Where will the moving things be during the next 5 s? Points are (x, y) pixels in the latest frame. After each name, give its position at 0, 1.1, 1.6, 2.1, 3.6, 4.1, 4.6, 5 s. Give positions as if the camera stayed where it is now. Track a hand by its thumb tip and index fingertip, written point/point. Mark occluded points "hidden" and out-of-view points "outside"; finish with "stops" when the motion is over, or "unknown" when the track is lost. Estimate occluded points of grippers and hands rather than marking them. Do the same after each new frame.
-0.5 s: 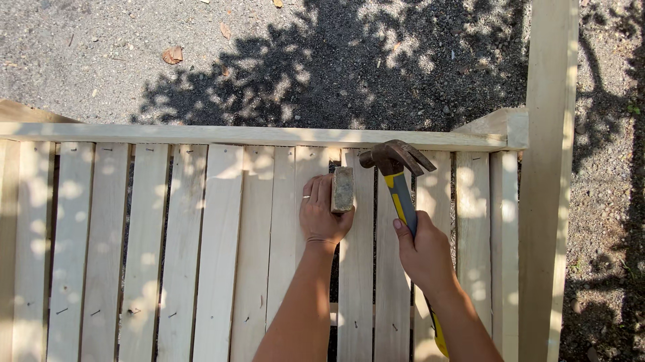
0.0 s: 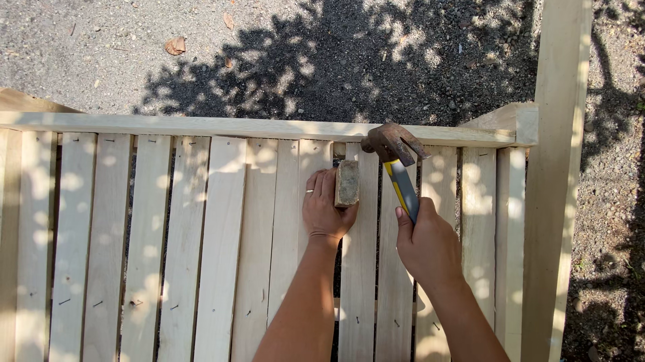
claw hammer with yellow and gray handle: (404, 191) (429, 247) (440, 257) (426, 245) (395, 198) (397, 204) (396, 205) (393, 194)
right hand: (398, 207)/(412, 216) (401, 199)/(408, 189) (358, 157)/(364, 149) (405, 241)/(416, 211) (390, 204)/(400, 202) (385, 204)/(398, 206) (387, 207)/(398, 218) (384, 201)/(395, 212)

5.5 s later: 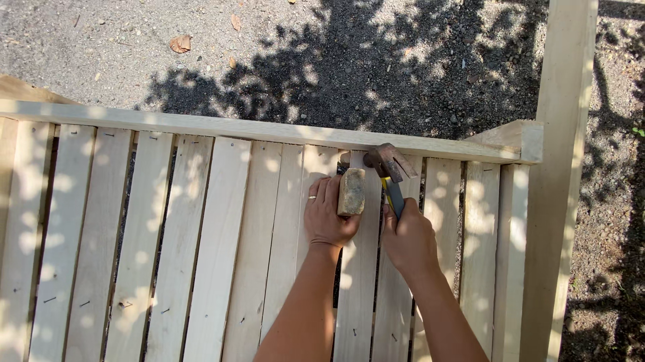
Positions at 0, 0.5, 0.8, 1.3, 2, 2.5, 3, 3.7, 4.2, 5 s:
claw hammer with yellow and gray handle: (396, 201) (399, 213) (392, 204) (392, 201) (406, 210) (441, 248) stops
wooden block: (352, 192) (352, 194) (353, 191) (355, 196) (350, 193) (348, 195) (354, 181) (267, 180) (248, 173) (242, 169)
left hand: (359, 206)/(343, 178) (355, 207)/(341, 176) (357, 208)/(343, 177) (359, 210)/(343, 179) (354, 207)/(341, 176) (353, 202)/(341, 178) (358, 197)/(347, 166) (297, 190)/(287, 172) (267, 190)/(251, 160) (258, 190)/(244, 151)
right hand: (388, 205)/(400, 214) (388, 218)/(399, 227) (386, 220)/(398, 223) (385, 210)/(398, 212) (397, 217)/(406, 228) (411, 232)/(426, 224) (377, 226)/(380, 217) (378, 224)/(382, 214) stops

